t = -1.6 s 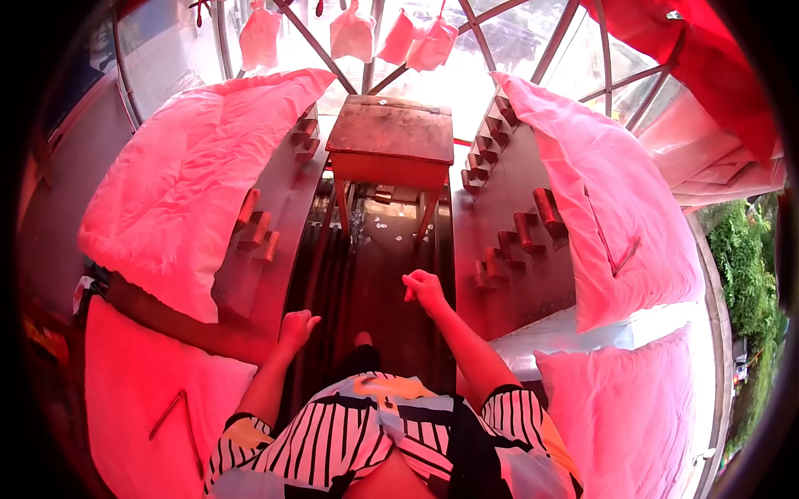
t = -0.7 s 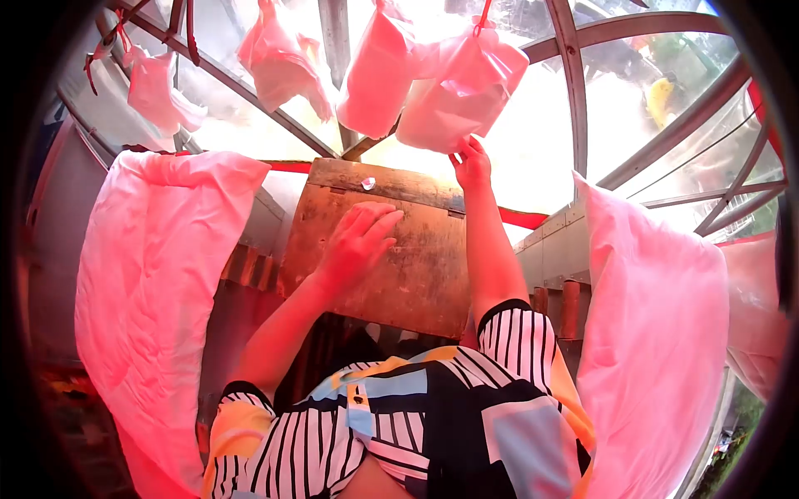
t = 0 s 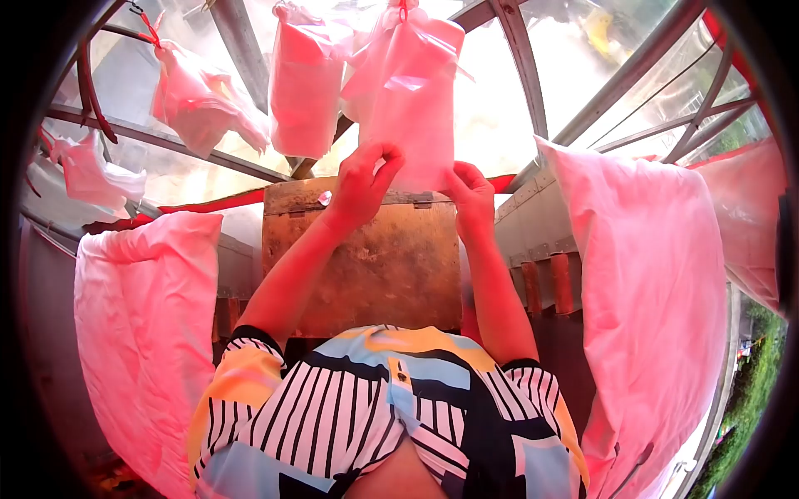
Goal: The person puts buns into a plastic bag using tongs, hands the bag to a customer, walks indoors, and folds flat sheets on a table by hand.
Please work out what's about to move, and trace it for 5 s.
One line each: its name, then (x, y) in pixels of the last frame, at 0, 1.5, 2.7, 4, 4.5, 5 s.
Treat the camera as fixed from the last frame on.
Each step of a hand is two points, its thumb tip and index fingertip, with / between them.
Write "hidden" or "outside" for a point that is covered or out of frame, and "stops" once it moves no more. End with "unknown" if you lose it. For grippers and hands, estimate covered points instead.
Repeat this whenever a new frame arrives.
thin clear plastic bag: (409, 112) (466, 377) (490, 460) (495, 384) (507, 411) (520, 386)
left hand: (398, 156)/(393, 157) (474, 358)/(463, 360) (478, 454)/(467, 451) (468, 343)/(458, 343) (483, 367)/(496, 361) (519, 366)/(521, 343)
right hand: (454, 169)/(450, 164) (507, 370)/(506, 371) (507, 445)/(507, 444) (532, 406)/(528, 403) (519, 437)/(525, 434) (559, 400)/(559, 392)

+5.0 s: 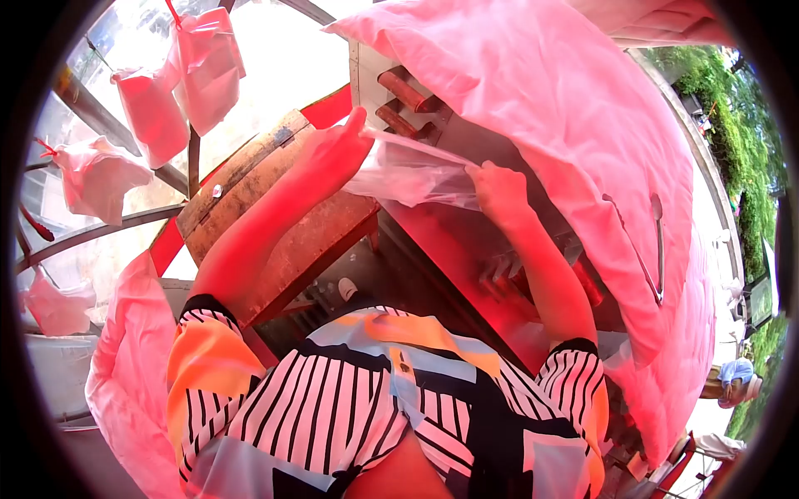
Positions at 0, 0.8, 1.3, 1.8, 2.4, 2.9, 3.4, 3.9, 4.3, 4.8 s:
thin clear plastic bag: (412, 172) (471, 267) outside outside outside (685, 140) (663, 176) (681, 140) (669, 147) (675, 157)
metal tongs: (644, 247) (644, 247) (643, 221) (726, 281) (700, 208) (714, 150) (697, 189) (696, 186) (696, 191) (683, 179)
pink quilt: (562, 125) (562, 125) (562, 125) (553, 107) (520, 63) (497, 51) stops
left hand: (365, 135)/(356, 121) (378, 254)/(421, 260) (540, 62)/(569, 55) (660, 210)/(662, 212) (588, 28)/(576, 30) (677, 120)/(693, 99) (658, 164)/(662, 162) (666, 133)/(680, 114) (659, 144)/(664, 125) (666, 147)/(676, 129)
right hand: (481, 174)/(477, 169) (655, 225)/(676, 212) (632, 243)/(668, 236) (712, 282)/(711, 285) (688, 228)/(694, 236) (693, 158)/(697, 163) (689, 207)/(701, 207) (698, 205)/(703, 196) (698, 209)/(703, 202) (689, 193)/(690, 191)

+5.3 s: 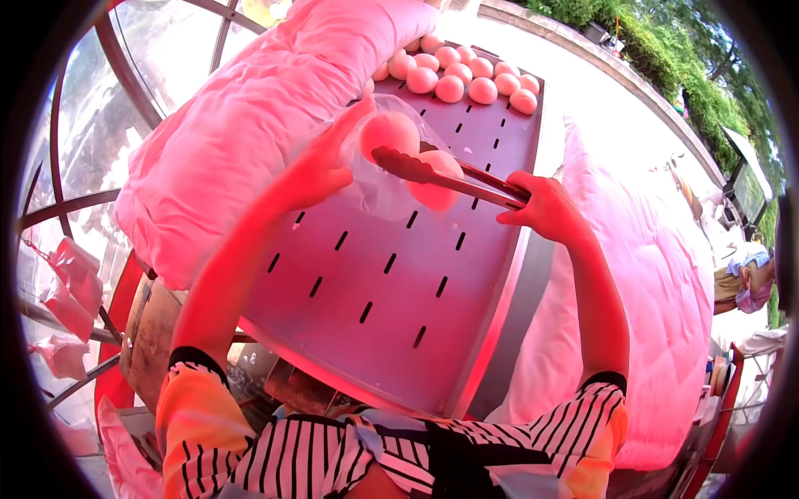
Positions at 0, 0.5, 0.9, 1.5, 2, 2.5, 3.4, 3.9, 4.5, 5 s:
thin clear plastic bag: (387, 162) (352, 153) (362, 154) (351, 161) (345, 162) (331, 174) (287, 237) (274, 205) (189, 284) (79, 342)
metal tongs: (462, 178) (410, 150) (496, 107) (468, 100) (458, 103) (409, 197) (336, 181) (298, 84) (76, 219) (82, 140)
round steamed bun: (436, 180) (376, 164) (371, 177) (372, 189) (369, 191) (369, 212) hidden hidden hidden hidden
round steamed bun: (390, 137) (346, 155) (342, 163) (345, 163) (340, 161) hidden hidden hidden hidden hidden
round steamed bun: (449, 89) (449, 89) (449, 89) (445, 98) (453, 97) (396, 182) hidden hidden hidden hidden
round steamed bun: (422, 80) (422, 80) (422, 80) (422, 80) (424, 76) (346, 158) hidden hidden hidden hidden
left hand: (345, 167)/(368, 105) (347, 187)/(358, 122) (335, 175)/(349, 111) (324, 184)/(344, 114) (306, 185)/(325, 117) (349, 213)/(380, 150) (242, 216)/(244, 152) (197, 170)/(204, 158) (181, 192)/(158, 159) (49, 284)/(50, 277)
right hand: (508, 221)/(516, 198) (429, 172)/(448, 143) (505, 145)/(528, 133) (493, 133)/(510, 109) (489, 131)/(504, 119) (453, 232)/(463, 210) (374, 216)/(384, 205) (332, 100)/(336, 95) (147, 195)/(157, 174) (110, 151)/(126, 130)

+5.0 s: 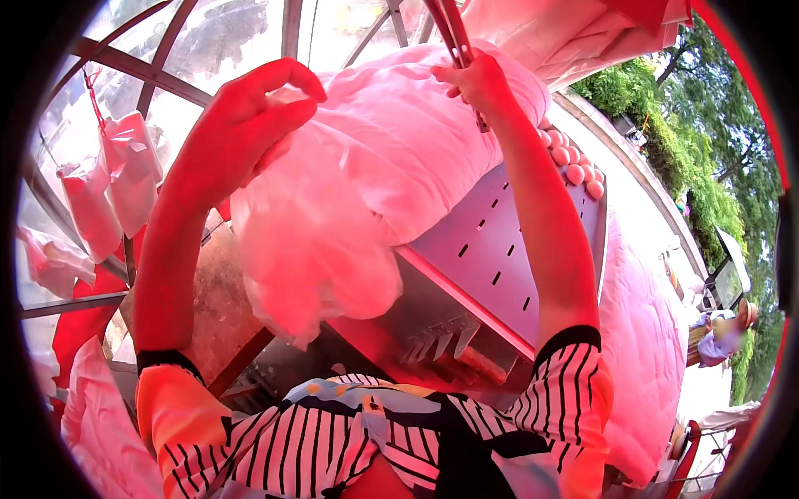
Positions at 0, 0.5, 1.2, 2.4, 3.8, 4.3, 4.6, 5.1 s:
thin clear plastic bag: (312, 243) (170, 247) (351, 187) (649, 319) (686, 424) (696, 410) (701, 402) (709, 390)
metal tongs: (454, 37) (525, 45) (650, 337) (643, 414) hidden hidden hidden hidden
pink quilt: (406, 137) (393, 143) (499, 212) (598, 228) (598, 228) (598, 228) (598, 228) hidden
left hand: (309, 110)/(316, 105) (113, 199)/(120, 184) (252, 42)/(273, 13) (753, 339)/(754, 323) (717, 431)/(716, 427) unknown
right hand: (434, 70)/(451, 69) (505, 69)/(513, 76) (618, 359)/(625, 365) (559, 488)/(566, 483) outside unknown

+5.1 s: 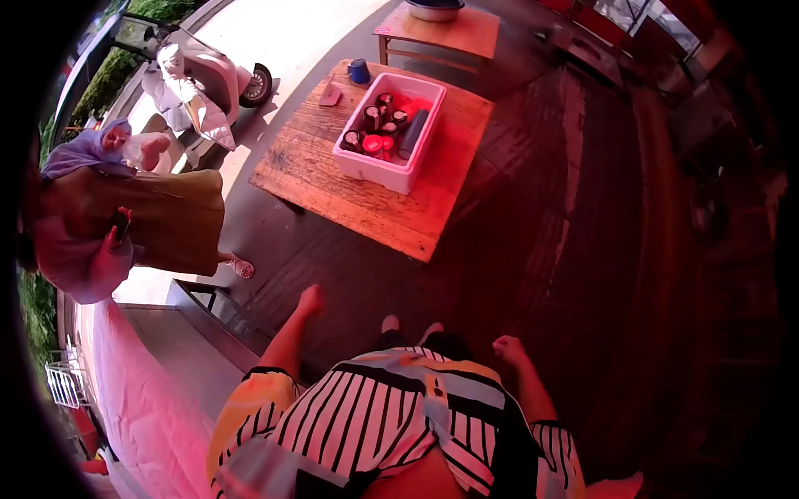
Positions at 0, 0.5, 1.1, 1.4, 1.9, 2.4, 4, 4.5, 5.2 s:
clear plastic strip curtain: (738, 404) (738, 404) (738, 404) (738, 404) (738, 404) (738, 404) (754, 377) (739, 401) hidden
left hand: (321, 300)/(321, 289) (497, 96)/(476, 64) (532, 266)/(535, 266) (609, 260)/(606, 260) (606, 280)/(598, 279) (673, 219)/(671, 218) (761, 356)/(760, 357) (762, 358)/(763, 358) (739, 370)/(739, 369)
right hand: (492, 344)/(493, 345) (531, 389)/(530, 392) (578, 384)/(577, 387) (626, 324)/(624, 328) (660, 278)/(657, 282) (678, 317)/(676, 322) (755, 360)/(753, 361) unknown

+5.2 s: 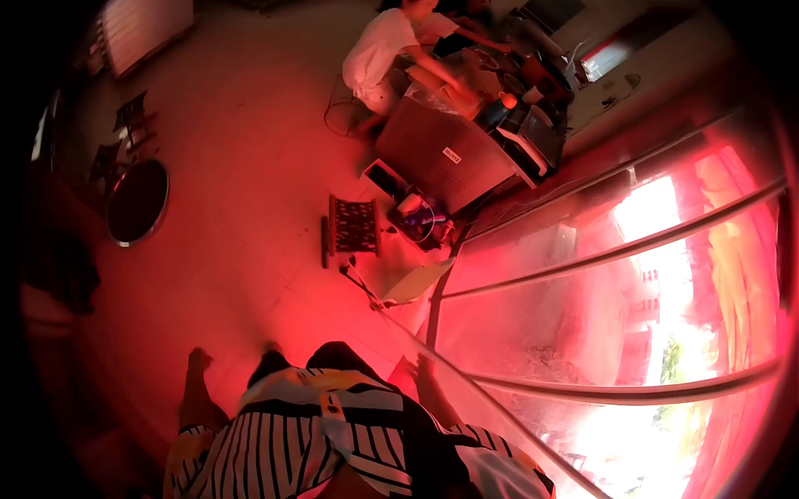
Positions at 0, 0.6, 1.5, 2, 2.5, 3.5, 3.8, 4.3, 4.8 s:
small woven folding stool: (353, 227) (357, 200) (369, 201) stops
left hand: (210, 358)/(203, 356) (261, 147)/(264, 141) (421, 38)/(427, 40) (448, 45)/(454, 48) (467, 50)/(471, 51) (474, 68)/(476, 67) (476, 68)/(477, 69) (477, 67)/(479, 67) (472, 63)/(473, 64)
right hand: (416, 350)/(422, 349) (380, 191)/(382, 186) (450, 80)/(460, 87) (445, 87)/(455, 87) (478, 81)/(484, 82) (491, 91)/(493, 90) (491, 94)/(494, 93) (486, 86)/(488, 85) (485, 84)/(486, 84)

